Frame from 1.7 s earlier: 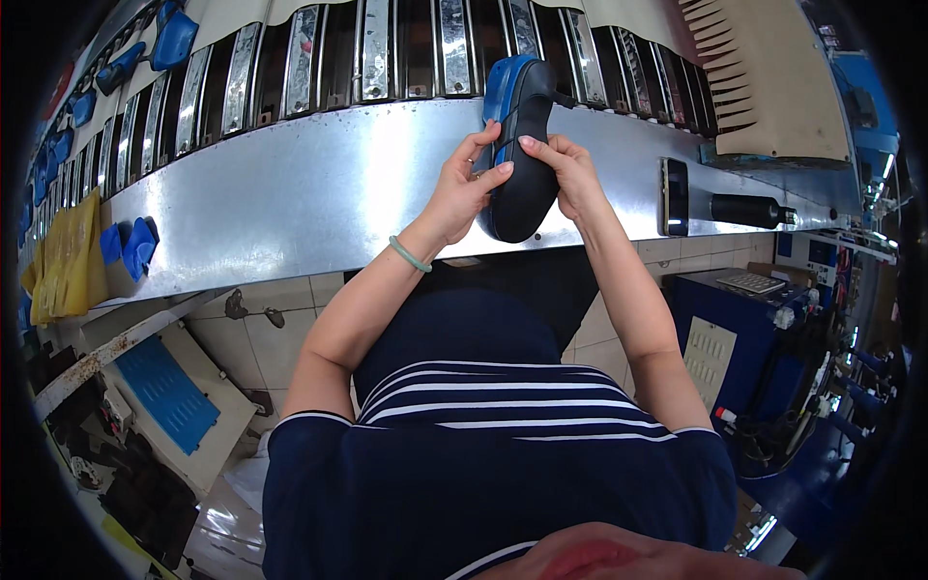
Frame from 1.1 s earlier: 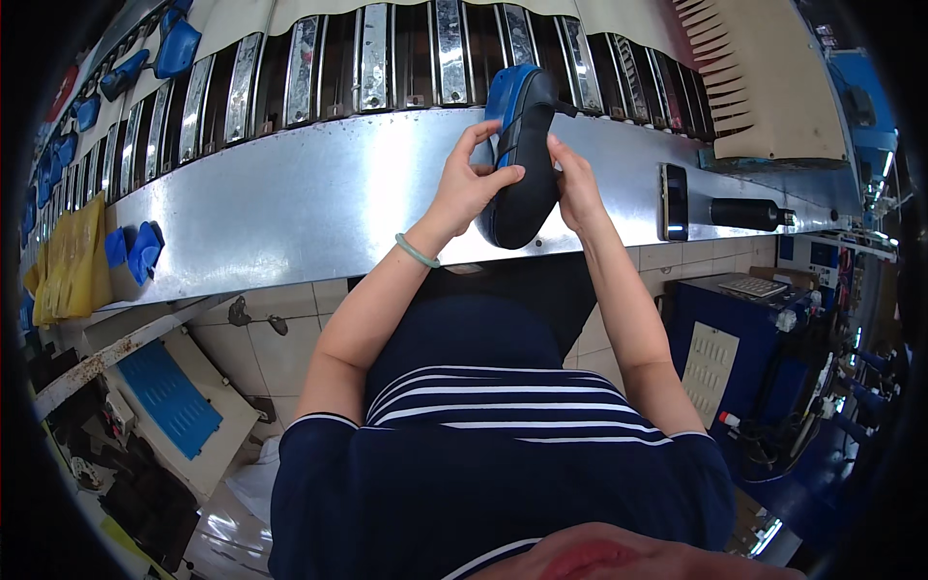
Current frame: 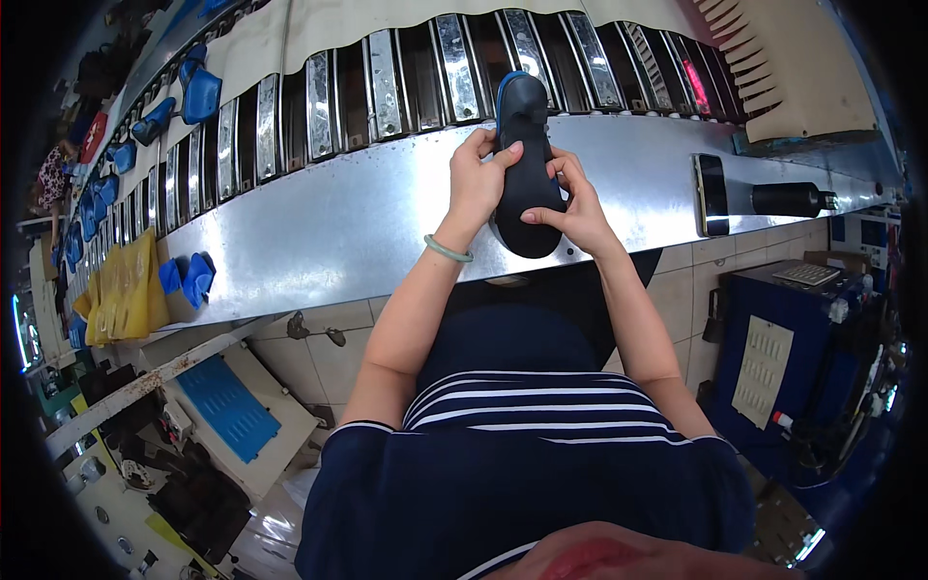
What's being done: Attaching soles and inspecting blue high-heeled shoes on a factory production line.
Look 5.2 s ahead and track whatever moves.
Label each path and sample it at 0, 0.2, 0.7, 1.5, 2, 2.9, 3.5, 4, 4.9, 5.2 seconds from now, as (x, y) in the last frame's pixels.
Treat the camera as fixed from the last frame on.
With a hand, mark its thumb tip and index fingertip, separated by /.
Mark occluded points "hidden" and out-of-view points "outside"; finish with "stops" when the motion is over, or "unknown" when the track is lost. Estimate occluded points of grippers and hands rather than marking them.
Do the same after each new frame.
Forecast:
black high-heeled shoe on blue last: (525, 164) (526, 163) (523, 163) (539, 161) (548, 162) (548, 162) (544, 161) (541, 160) (545, 162) (548, 157)
left hand: (519, 146)/(511, 140) (515, 140)/(512, 138) (521, 143)/(501, 131) (512, 126)/(516, 126) (521, 157)/(526, 121) (535, 132)/(527, 121) (540, 134)/(514, 120) (525, 124)/(517, 121) (537, 131)/(515, 134) (518, 105)/(518, 117)
right hand: (523, 219)/(545, 181) (522, 216)/(545, 180) (520, 210)/(543, 174) (539, 211)/(560, 173) (554, 206)/(564, 162) (550, 207)/(565, 170) (539, 213)/(559, 177) (542, 209)/(561, 173) (544, 209)/(562, 170) (550, 200)/(567, 162)

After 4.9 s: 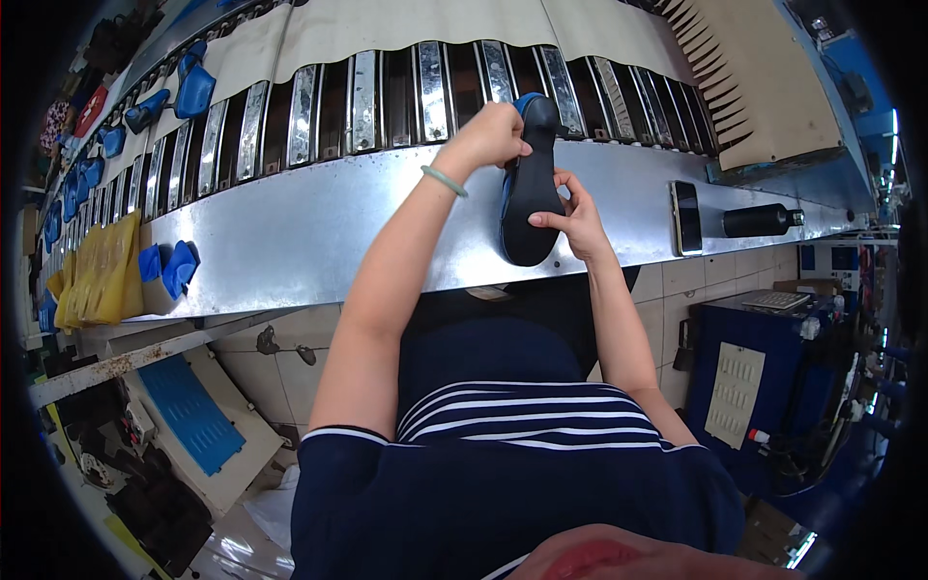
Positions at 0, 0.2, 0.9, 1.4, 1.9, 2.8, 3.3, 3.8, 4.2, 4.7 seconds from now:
black high-heeled shoe on blue last: (532, 178) (535, 175) (529, 173) (510, 167) (521, 170) (534, 179) (530, 183) stops
left hand: (527, 150)/(506, 151) (511, 126)/(509, 137) (539, 167)/(511, 131) (508, 188)/(493, 144) (537, 200)/(494, 140) (515, 227)/(515, 205) (546, 223)/(550, 187) (547, 216)/(536, 205) (517, 208)/(548, 171) (529, 212)/(551, 164)
right hand: (530, 222)/(548, 187) (535, 214)/(552, 180) (527, 216)/(547, 185) (511, 231)/(539, 209) (529, 227)/(548, 208) (561, 224)/(577, 204) (562, 220)/(572, 209) (560, 219)/(575, 209) (557, 223)/(573, 212) (544, 215)/(559, 213)

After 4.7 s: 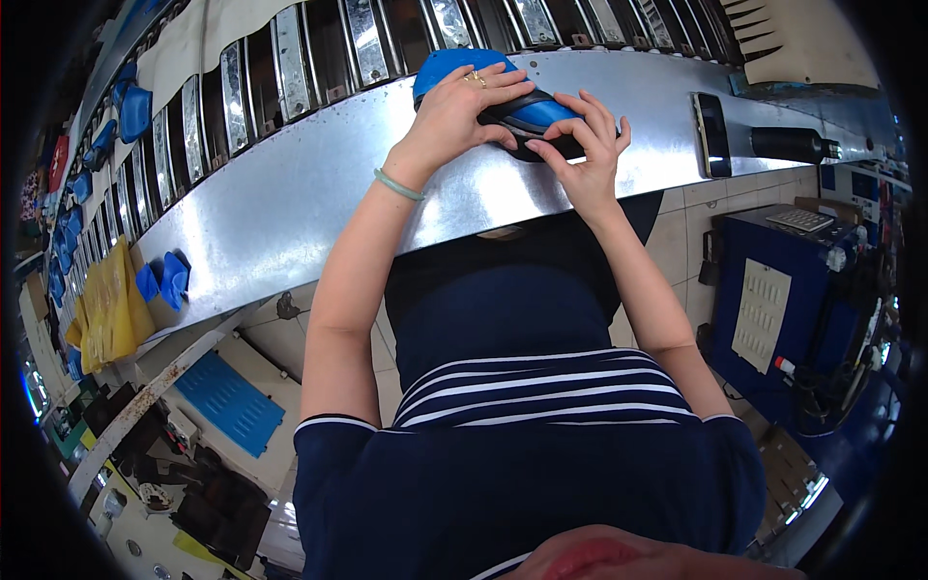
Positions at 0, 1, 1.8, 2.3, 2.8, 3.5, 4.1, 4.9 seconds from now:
left hand: (512, 145)/(530, 84) (510, 133)/(540, 79) (506, 120)/(534, 70) (507, 118)/(539, 71) (507, 113)/(539, 74) stops
right hand: (530, 147)/(549, 142) (527, 146)/(549, 100) (524, 136)/(553, 98) (523, 134)/(551, 98) (525, 131)/(553, 98) (518, 141)/(550, 99) (515, 134)/(546, 100) (520, 128)/(549, 96)

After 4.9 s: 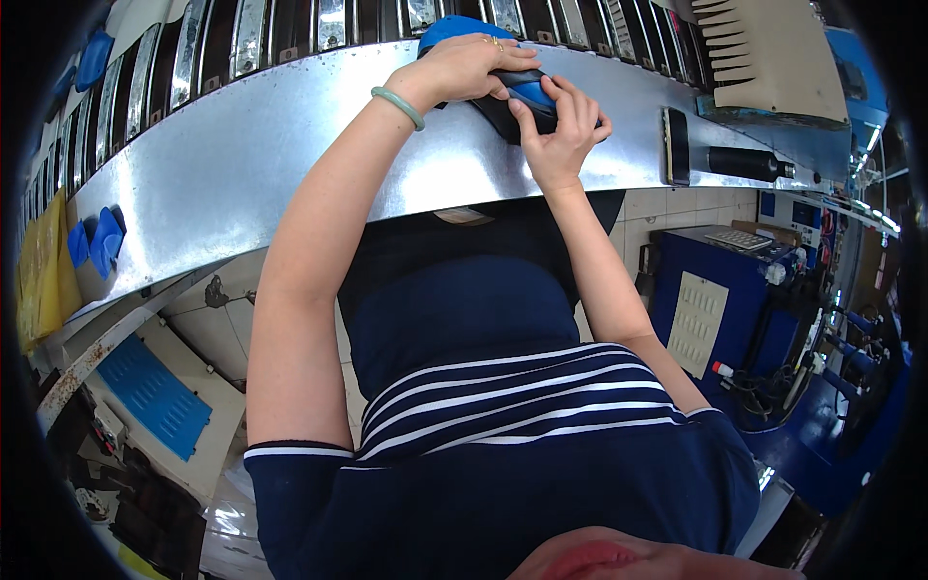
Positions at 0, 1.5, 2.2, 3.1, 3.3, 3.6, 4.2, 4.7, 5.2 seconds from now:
black high-heeled shoe on blue last: (497, 77) (503, 81) (508, 84) (518, 84) (520, 82) (519, 83) (520, 82) (522, 85) (523, 89)
left hand: (493, 91)/(534, 60) (526, 121)/(536, 70) (537, 125)/(534, 71) (535, 127)/(532, 73) (540, 131)/(534, 76) (543, 132)/(536, 82) (542, 130)/(540, 85) (543, 128)/(538, 89) (541, 137)/(545, 86)
right hand: (509, 109)/(542, 83) (542, 122)/(554, 122) (551, 127)/(560, 123) (556, 135)/(566, 124) (556, 134)/(566, 125) (558, 132)/(566, 125) (563, 130)/(569, 125) (564, 129)/(569, 126) (568, 133)/(578, 105)

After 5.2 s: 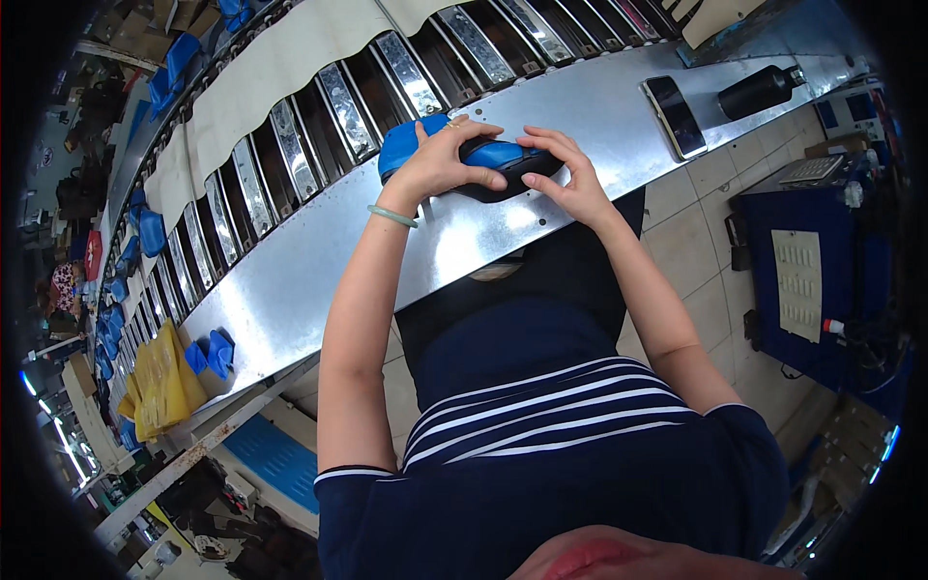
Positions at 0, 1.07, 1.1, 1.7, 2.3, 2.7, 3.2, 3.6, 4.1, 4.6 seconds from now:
black high-heeled shoe on blue last: (470, 158) (480, 155) (481, 155) (481, 155) (485, 159) (484, 159) (483, 158) (485, 156) (483, 157) (479, 182)
left hand: (504, 192)/(496, 139) (515, 194)/(514, 147) (512, 198)/(514, 148) (522, 177)/(514, 147) (524, 205)/(520, 138) (532, 183)/(521, 139) (537, 176)/(527, 139) (526, 183)/(526, 136) (511, 176)/(519, 132) (491, 159)/(435, 125)
right hand: (526, 176)/(522, 146) (534, 176)/(526, 151) (534, 176)/(526, 150) (537, 177)/(530, 150) (543, 174)/(550, 133) (543, 170)/(551, 135) (545, 168)/(551, 140) (545, 172)/(551, 142) (550, 138)/(547, 122) (499, 134)/(486, 120)

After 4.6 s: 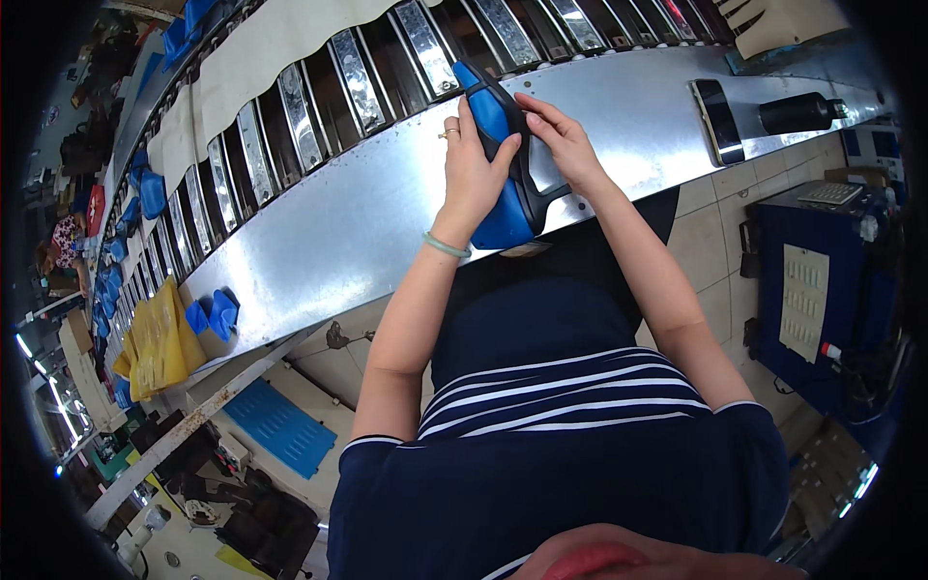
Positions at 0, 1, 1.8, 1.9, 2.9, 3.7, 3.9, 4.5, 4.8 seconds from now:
left hand: (519, 140)/(461, 97) (517, 116)/(480, 66) (512, 98)/(500, 74) (515, 99)/(502, 76) (495, 74)/(505, 61) (519, 96)/(503, 77) (519, 88)/(506, 71) (517, 85)/(448, 60) (504, 82)/(453, 63)
right hand: (530, 115)/(516, 98) (511, 180)/(524, 105) (520, 112)/(509, 85) (522, 112)/(511, 87) (531, 101)/(517, 80) (534, 99)/(522, 86) (534, 94)/(523, 81) (529, 93)/(512, 76) (518, 97)/(498, 77)

